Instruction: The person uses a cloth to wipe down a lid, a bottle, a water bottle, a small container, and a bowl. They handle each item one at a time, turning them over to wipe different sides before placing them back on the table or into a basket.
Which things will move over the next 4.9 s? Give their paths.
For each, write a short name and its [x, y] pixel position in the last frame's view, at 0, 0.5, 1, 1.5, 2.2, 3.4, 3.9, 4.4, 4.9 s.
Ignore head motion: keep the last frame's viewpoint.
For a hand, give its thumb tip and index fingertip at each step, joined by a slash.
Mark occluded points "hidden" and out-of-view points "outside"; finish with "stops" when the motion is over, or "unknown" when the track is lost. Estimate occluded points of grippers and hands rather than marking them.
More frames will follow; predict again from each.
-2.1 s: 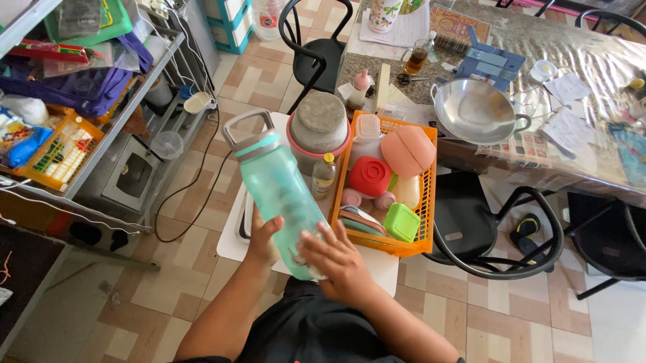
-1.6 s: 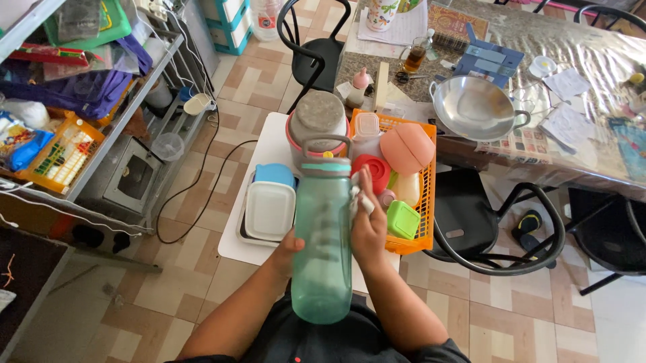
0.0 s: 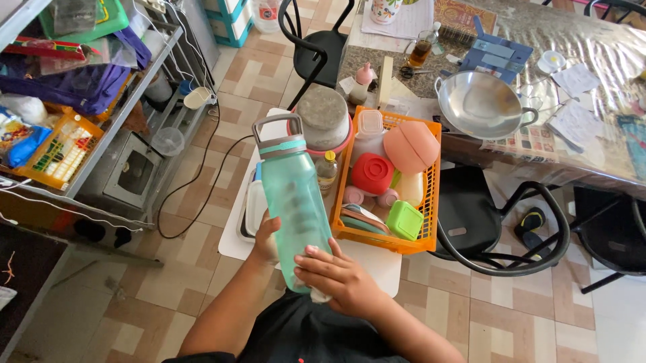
teal water bottle with gray lid: [295, 208] [310, 244] [296, 214] [321, 207] [324, 248] [280, 227] [258, 213] [237, 187] [227, 151]
small white cloth: [318, 294] [339, 237] [335, 273] [358, 305] [354, 236] [321, 269] [333, 257] [308, 223] [268, 179]
left hand: [277, 220]/[299, 192] [277, 230]/[333, 217] [263, 211]/[304, 190] [291, 219]/[312, 192] [301, 241]/[336, 228] [299, 257]/[289, 223] [281, 240]/[249, 209] [261, 212]/[219, 177] [251, 172]/[216, 149]
right hand: [322, 284]/[300, 270] [338, 232]/[334, 210] [331, 265]/[316, 249] [340, 292]/[337, 275] [342, 229]/[343, 220] [325, 243]/[311, 241] [344, 233]/[328, 242] [292, 222]/[297, 201] [259, 177]/[261, 140]

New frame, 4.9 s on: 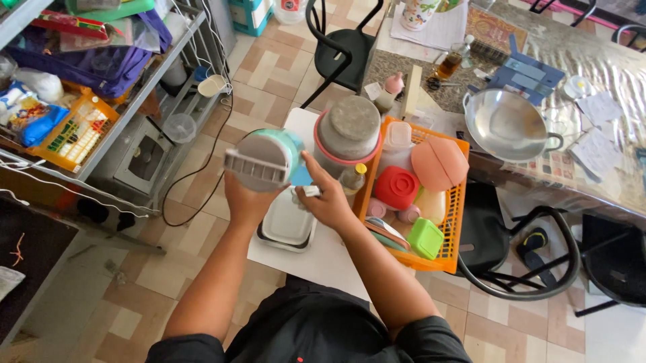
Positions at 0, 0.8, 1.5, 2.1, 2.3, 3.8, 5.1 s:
teal water bottle with gray lid: [268, 159] [295, 131] [296, 134] [300, 138] stops
small white cloth: [308, 193] [306, 156] [305, 164] [331, 196] [375, 250] [416, 212] [450, 258]
red square plastic bowl: [397, 188] [397, 188] [397, 188] [397, 188] [397, 188] [402, 188] [393, 251]
left hand: [289, 182]/[256, 156] [296, 149]/[285, 118] [298, 154]/[288, 125] [296, 178]/[275, 150] [320, 218]/[308, 191] [401, 188]/[387, 175] [369, 239]/[401, 242]
right hand: [298, 189]/[305, 151] [301, 160]/[316, 136] [301, 168]/[314, 151] [326, 192]/[337, 165] [373, 240]/[380, 219] [414, 212]/[420, 197] [449, 269]/[456, 255]

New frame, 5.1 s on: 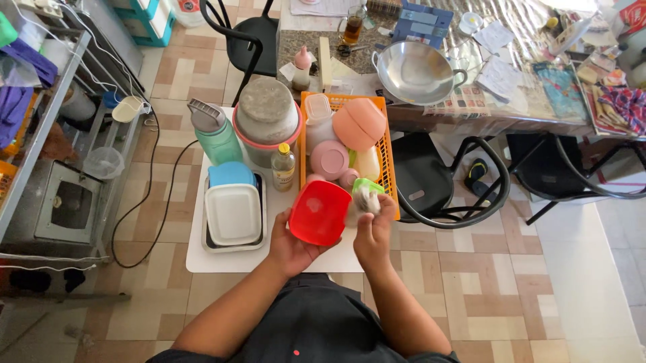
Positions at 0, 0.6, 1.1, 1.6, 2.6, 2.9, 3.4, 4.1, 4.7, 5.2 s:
small white cloth: [365, 202] [305, 235] [332, 226] [358, 218] [349, 217] [373, 196] [349, 197] [296, 221] [277, 256] [323, 221]
red square plastic bowl: [320, 213] [318, 210] [327, 215] [326, 222] [347, 253] [338, 221] [324, 228] [307, 208] [312, 218] [303, 234]
left hand: [287, 207]/[322, 202] [293, 213]/[315, 211] [309, 221]/[332, 201] [320, 242]/[315, 199] [335, 284]/[335, 227] [311, 225]/[300, 176] [296, 207]/[318, 184] [281, 212]/[287, 180] [292, 225]/[301, 182] [282, 242]/[301, 196]
right hand: [367, 212]/[370, 198] [313, 239]/[307, 226] [324, 222]/[327, 211] [364, 219]/[366, 210] [361, 208]/[352, 198] [379, 196]/[368, 190] [354, 197]/[341, 184] [311, 249]/[302, 241] [303, 261]/[296, 255] [336, 214]/[326, 207]

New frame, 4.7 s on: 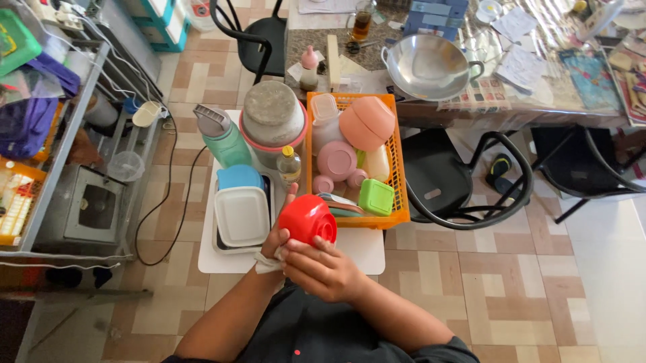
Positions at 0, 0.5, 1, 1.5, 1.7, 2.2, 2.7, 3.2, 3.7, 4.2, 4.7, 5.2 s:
small white cloth: [270, 262] [317, 226] [272, 245] [264, 216] [260, 206] [254, 222] [286, 224] [304, 229] [315, 230] [308, 258] [338, 243] [286, 248]
red square plastic bowl: [308, 222] [297, 239] [296, 257] [260, 251] [226, 240] [244, 242] [270, 238] [278, 236] [286, 237] [292, 253] [290, 240] [285, 224]
left hand: [285, 231]/[297, 185] [274, 248]/[295, 200] [287, 230]/[290, 196] [240, 271]/[251, 205] [193, 260]/[210, 206] [222, 256]/[243, 204] [244, 235]/[274, 198] [295, 270]/[252, 208] [298, 270]/[262, 204] [277, 216]/[318, 233] [255, 212]/[305, 213] [256, 234]/[296, 215]
right hand: [296, 267]/[288, 261] [331, 219]/[319, 212] [298, 230]/[282, 223] [270, 210]/[259, 201] [261, 212]/[252, 202] [273, 229]/[258, 222] [300, 229]/[288, 228] [311, 232]/[295, 212] [313, 232]/[308, 219] [316, 273]/[307, 268] [337, 245]/[338, 238] [290, 267]/[281, 262]

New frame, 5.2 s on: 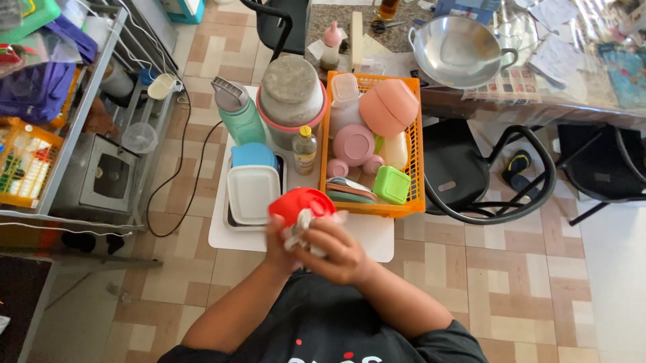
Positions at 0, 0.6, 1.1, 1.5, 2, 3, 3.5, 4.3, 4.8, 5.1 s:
small white cloth: [302, 232] [333, 222] [325, 230] [324, 233] [304, 233] [324, 247] [337, 244] [346, 240] [367, 243] [374, 241]
red square plastic bowl: [301, 209] [305, 246] [302, 246] [297, 238] [318, 222] [295, 200] [297, 189] [304, 189] stops
left hand: [272, 216]/[312, 201] [269, 235]/[312, 221] [298, 271]/[286, 225] [299, 247]/[283, 225] [293, 221]/[315, 227] [310, 217]/[277, 199] [313, 208]/[291, 189] [333, 204]/[328, 191] [386, 183]/[376, 168] [388, 183]/[382, 169]
right hand: [304, 252]/[296, 246] [332, 229]/[330, 219] [321, 232]/[319, 228] [323, 237]/[319, 232] [304, 232]/[302, 220] [330, 246]/[327, 241] [343, 243]/[340, 238] [351, 240]/[349, 234] [374, 244]/[373, 239] [381, 242]/[381, 236]

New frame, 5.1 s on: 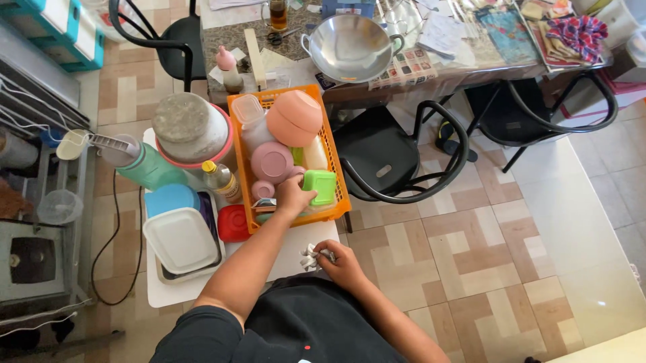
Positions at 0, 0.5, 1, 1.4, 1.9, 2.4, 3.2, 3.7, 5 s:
small white cloth: [312, 257] [331, 206] [227, 241] [224, 232] [266, 218] [268, 217] [284, 228] [266, 246] [232, 289]
small lime green container: [319, 188] [289, 218] [259, 228] [267, 232] [260, 244] [260, 237] [263, 236] [254, 255] [211, 275]
left hand: [316, 192]/[308, 180] [273, 230]/[275, 220] [237, 254]/[242, 247] [229, 252]/[238, 240] [243, 254]/[252, 243] [239, 250]/[248, 241] [237, 249]/[246, 237] [245, 256]/[243, 230] [189, 279]/[225, 254]
right hand: [318, 256]/[318, 250] [332, 209]/[331, 199] [234, 267]/[224, 259] [225, 270]/[209, 264] [265, 238]/[254, 228] [271, 237]/[261, 229] [291, 213]/[278, 208] [263, 240]/[257, 238] [225, 290]/[211, 280]

